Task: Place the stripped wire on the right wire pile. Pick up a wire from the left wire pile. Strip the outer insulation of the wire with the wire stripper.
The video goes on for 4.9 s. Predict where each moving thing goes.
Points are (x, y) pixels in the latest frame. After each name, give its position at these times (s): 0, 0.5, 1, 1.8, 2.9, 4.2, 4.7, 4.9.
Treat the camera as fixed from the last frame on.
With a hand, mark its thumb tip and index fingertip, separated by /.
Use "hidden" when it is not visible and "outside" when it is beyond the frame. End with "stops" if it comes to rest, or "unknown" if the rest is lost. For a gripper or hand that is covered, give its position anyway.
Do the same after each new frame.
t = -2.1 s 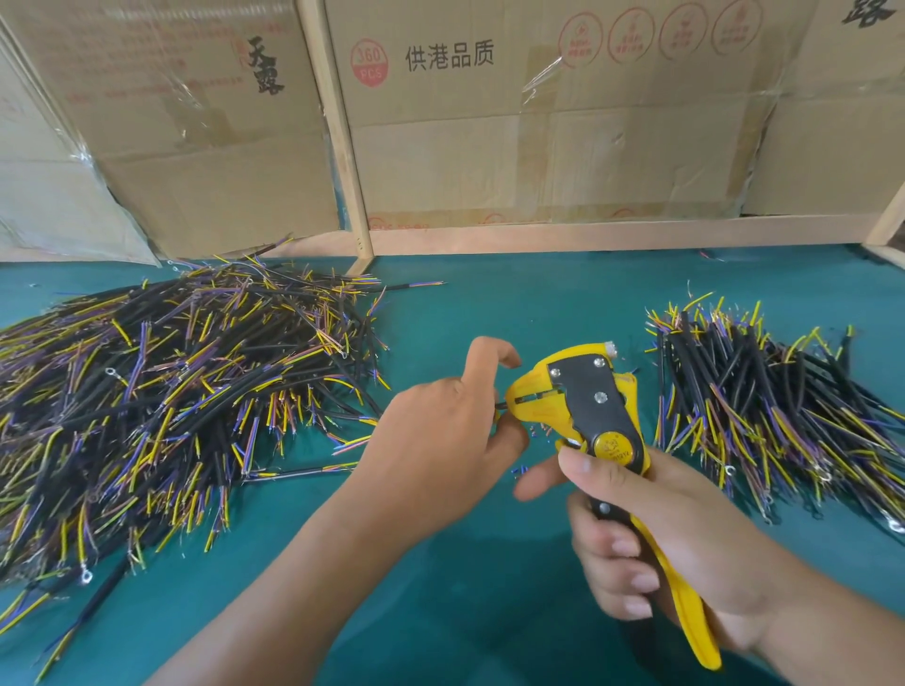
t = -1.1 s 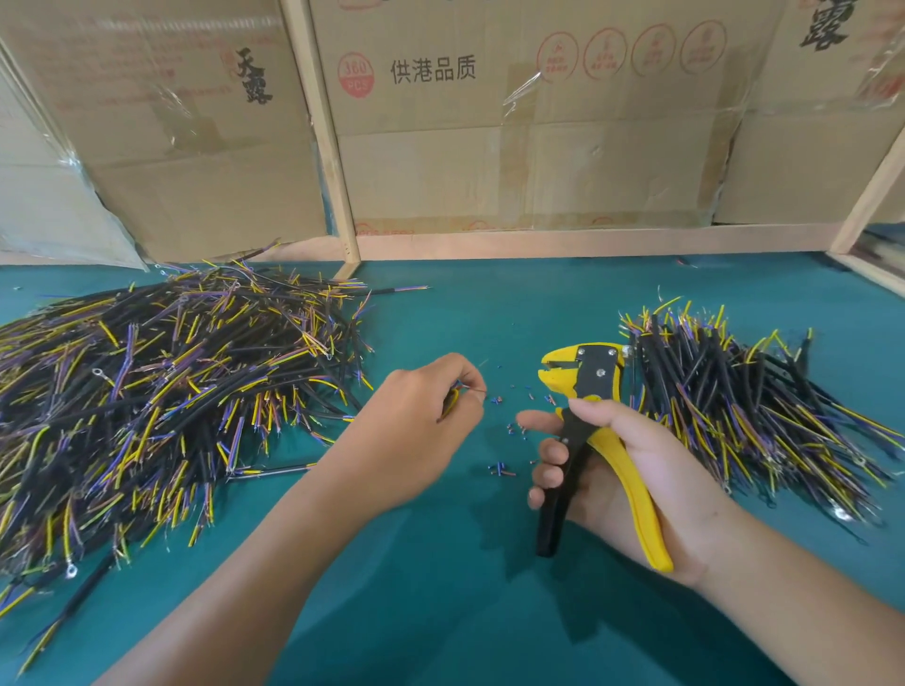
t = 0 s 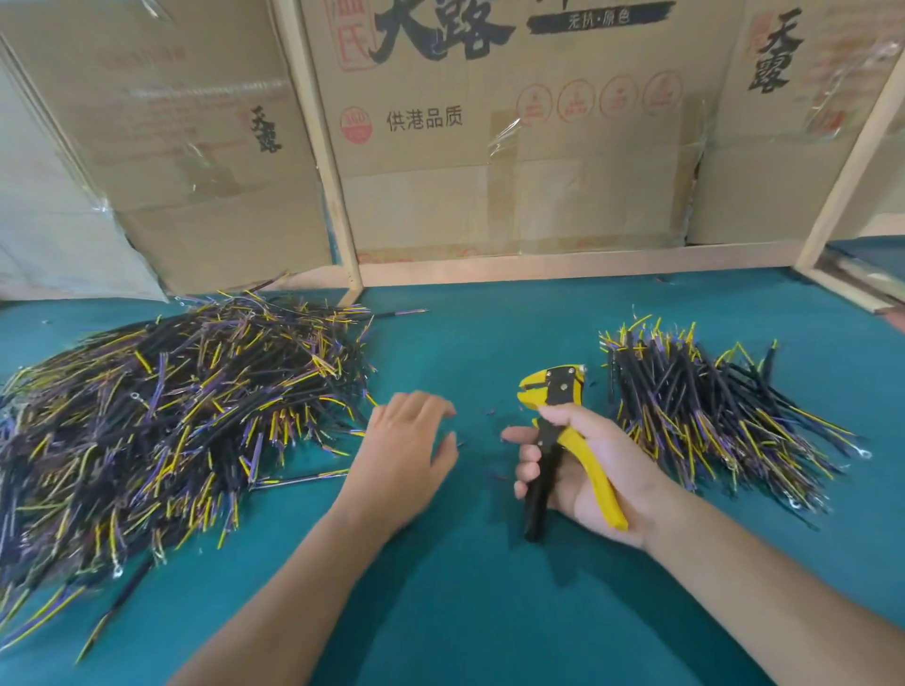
yellow and black wire stripper: (557, 427) (514, 421) (515, 425) (511, 424) (509, 425) (492, 444) stops
short black wire with colored cores: hidden hidden hidden (312, 406) (425, 458) (427, 427) (425, 420) (421, 417)
left hand: (448, 435)/(446, 419) (369, 384)/(368, 389) (268, 400)/(257, 388) (341, 386)/(322, 395) (410, 371)/(419, 392) (402, 349)/(384, 373) (385, 337)/(393, 362) (374, 335)/(388, 336)
right hand: (528, 414)/(494, 442) (491, 406)/(452, 432) (493, 411)/(455, 438) (488, 412)/(453, 440) (487, 411)/(453, 435) (452, 477)/(428, 459) (455, 474)/(434, 459) (453, 472)/(436, 456)

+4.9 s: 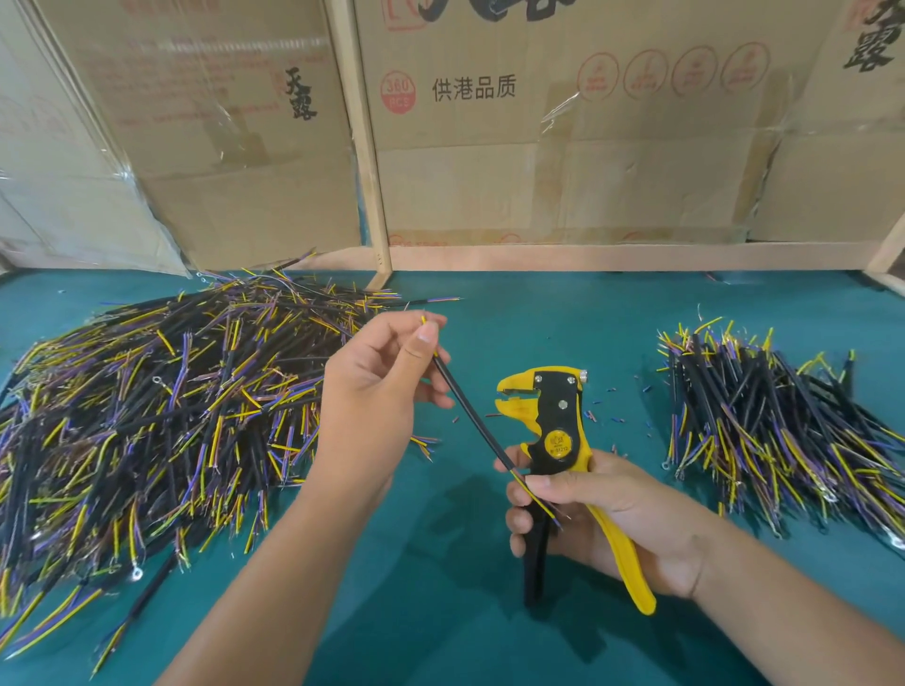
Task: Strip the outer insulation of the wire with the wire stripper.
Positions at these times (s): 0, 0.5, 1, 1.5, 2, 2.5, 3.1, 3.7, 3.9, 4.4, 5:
yellow and black wire stripper: (559, 457) (569, 449) (580, 438) (570, 446) (569, 445) (562, 454) (575, 458) (579, 454) (575, 460) (570, 467) (579, 463)
short black wire with colored cores: (481, 424) (462, 411) (452, 411) (433, 452) (494, 443) (521, 459) (542, 470) (551, 473) (548, 478) (542, 492) (555, 494)
left hand: (429, 327)/(445, 330) (397, 326)/(406, 332) (385, 324)/(391, 332) (429, 335)/(428, 349) (501, 370)/(490, 338) (523, 375)/(492, 347) (500, 382)/(491, 369) (523, 381)/(522, 391) (534, 380)/(534, 387) (533, 383)/(531, 403) (527, 374)/(534, 393)
right hand: (517, 489)/(494, 469) (525, 472)/(499, 456) (537, 449)/(504, 440) (524, 463)/(498, 452) (526, 457)/(498, 449) (518, 475)/(490, 458) (520, 462)/(510, 463) (528, 447)/(525, 457) (526, 452)/(522, 469) (521, 459)/(515, 472) (535, 453)/(523, 464)

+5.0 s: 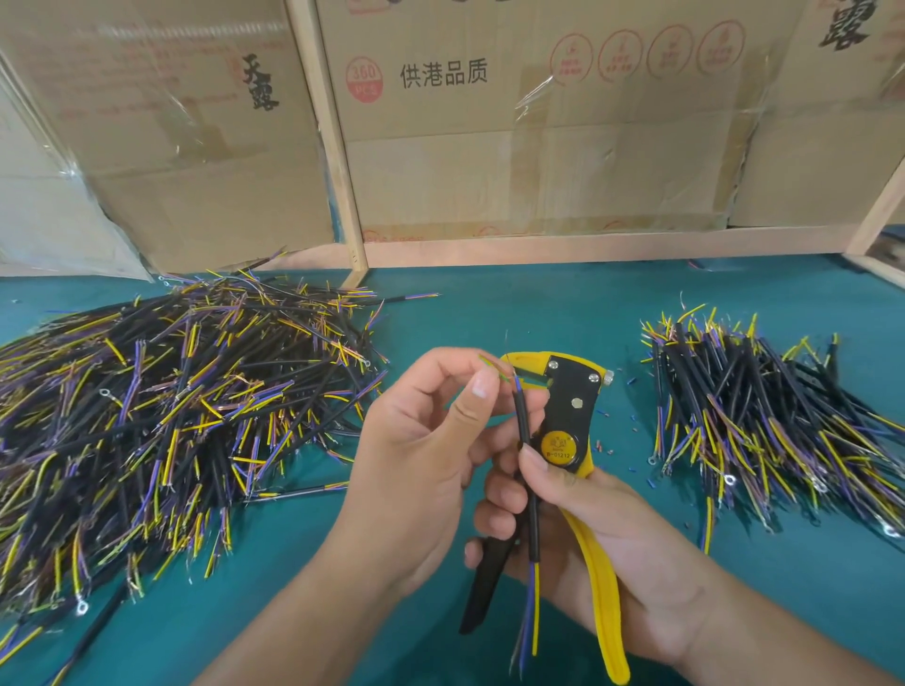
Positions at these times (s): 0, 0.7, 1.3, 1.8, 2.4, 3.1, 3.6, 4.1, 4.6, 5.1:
yellow and black wire stripper: (557, 467) (545, 479) (554, 468) (560, 458) (556, 447) (558, 439) (559, 437) (568, 433) (590, 428) (601, 444)
short black wire with colored cores: (532, 502) (515, 506) (519, 480) (525, 470) (504, 447) (456, 431) (473, 435) (465, 389) (454, 402) (436, 422)
left hand: (497, 372)/(506, 392) (474, 390)/(468, 417) (488, 383)/(479, 373) (511, 404)/(521, 376) (496, 387)/(492, 354) (461, 372)/(465, 339) (480, 384)/(470, 336) (478, 384)/(486, 346) (480, 398)/(500, 386) (474, 398)/(499, 396)
right hand: (509, 458)/(498, 470) (490, 482)/(470, 478) (499, 469)/(488, 496) (503, 461)/(500, 486) (501, 444)/(492, 460) (511, 466)/(501, 470) (504, 462)/(501, 476) (508, 431)/(496, 395) (536, 452)/(542, 464) (549, 479)/(555, 487)

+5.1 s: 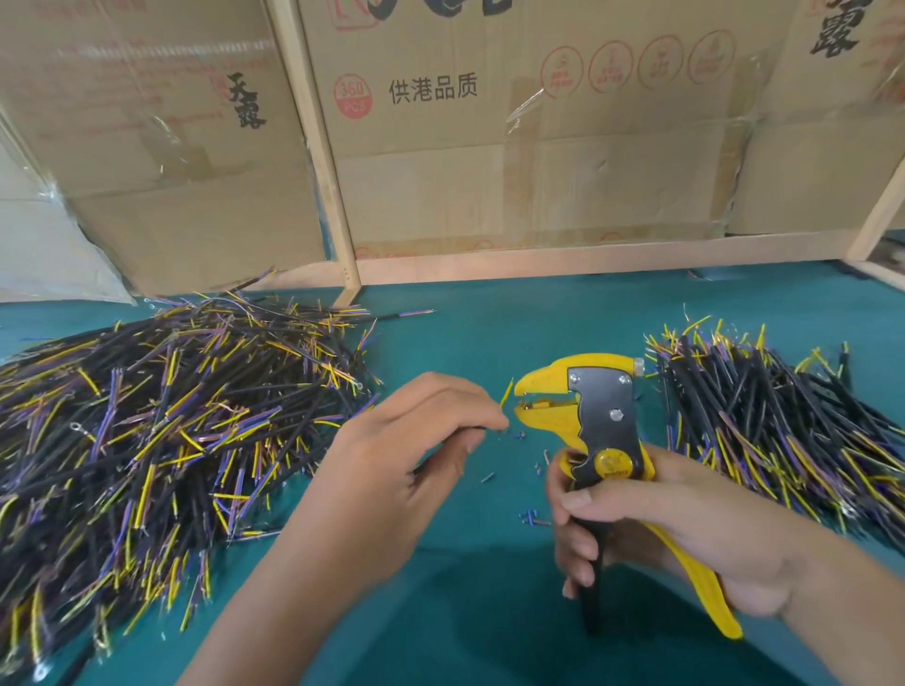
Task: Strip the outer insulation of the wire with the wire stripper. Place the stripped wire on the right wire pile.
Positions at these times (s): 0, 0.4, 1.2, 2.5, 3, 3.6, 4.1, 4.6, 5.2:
yellow and black wire stripper: (612, 474) (616, 487) (624, 458) (583, 491) (581, 494) (579, 496) (596, 495) (622, 456) (582, 449)
short black wire with colored cores: (431, 453) (428, 461) (412, 445) (436, 440) (432, 438) (424, 448) (428, 455) (425, 453) (439, 436)
left hand: (472, 425)/(499, 422) (467, 424)/(500, 420) (456, 419)/(476, 405) (457, 411)/(476, 409) (455, 411)/(472, 414) (464, 416)/(474, 417) (472, 419)/(479, 411) (462, 412)/(467, 397) (466, 412)/(453, 399)
right hand: (556, 514)/(563, 522) (550, 520)/(558, 540) (552, 460)/(585, 509) (532, 506)/(512, 526) (532, 511)/(513, 529) (534, 514)/(506, 527) (521, 487)/(525, 540) (556, 440)/(559, 497) (546, 470)/(532, 455)

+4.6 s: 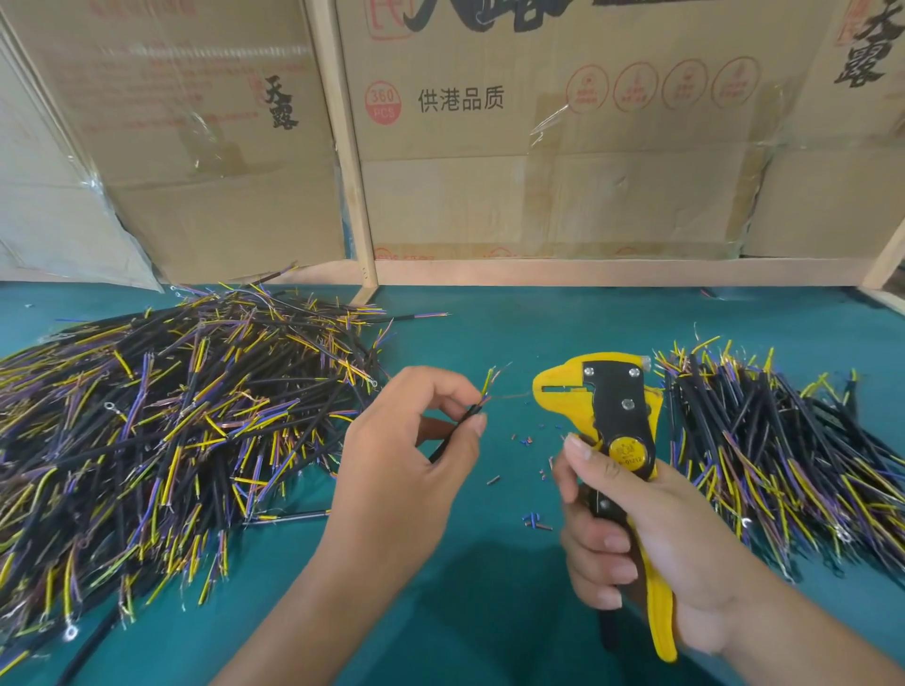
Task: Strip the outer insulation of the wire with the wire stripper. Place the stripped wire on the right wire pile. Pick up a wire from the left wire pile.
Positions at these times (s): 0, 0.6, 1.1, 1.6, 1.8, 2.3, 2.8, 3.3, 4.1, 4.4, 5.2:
yellow and black wire stripper: (626, 468) (588, 459) (570, 472) (588, 509) (566, 475) (559, 469) stops
short black wire with colored cores: (438, 453) (453, 437) (546, 481) (714, 428) hidden hidden hidden hidden hidden hidden hidden
short black wire with colored cores: hidden hidden hidden hidden hidden hidden (372, 402) (384, 410) (395, 391) (412, 404) (434, 439)
left hand: (475, 416)/(482, 403) (479, 417)/(468, 404) (563, 367)/(533, 368) (729, 328)/(696, 357) (617, 351)/(608, 335) (345, 393)/(312, 403) (386, 396)/(357, 416) (382, 381)/(358, 404) (389, 382)/(372, 406) (410, 395)/(400, 406) (451, 398)/(411, 435)
right hand: (565, 448)/(564, 502) (553, 476)/(539, 462) (536, 496)/(513, 482) (549, 476)/(535, 501) (538, 477)/(512, 487) (537, 474)/(504, 485) (533, 473)/(501, 485) (528, 473)/(499, 486) (536, 472)/(501, 491) (538, 468)/(504, 491) (540, 465)/(503, 492)

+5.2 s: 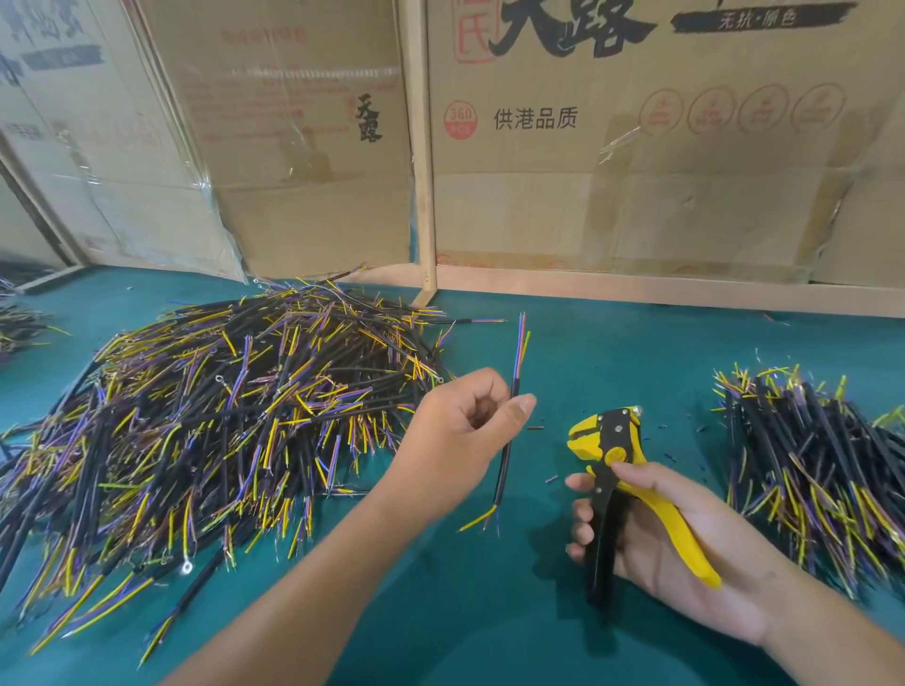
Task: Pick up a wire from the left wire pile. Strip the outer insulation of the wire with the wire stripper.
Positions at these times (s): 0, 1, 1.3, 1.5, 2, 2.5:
short black wire with colored cores: (509, 431) (477, 476) (482, 412) (492, 420) (494, 432) (500, 428)
left hand: (527, 395)/(487, 425) (494, 479)/(503, 470) (523, 402)/(514, 409) (540, 389)/(542, 423) (536, 383)/(563, 419) (552, 425)/(542, 450)

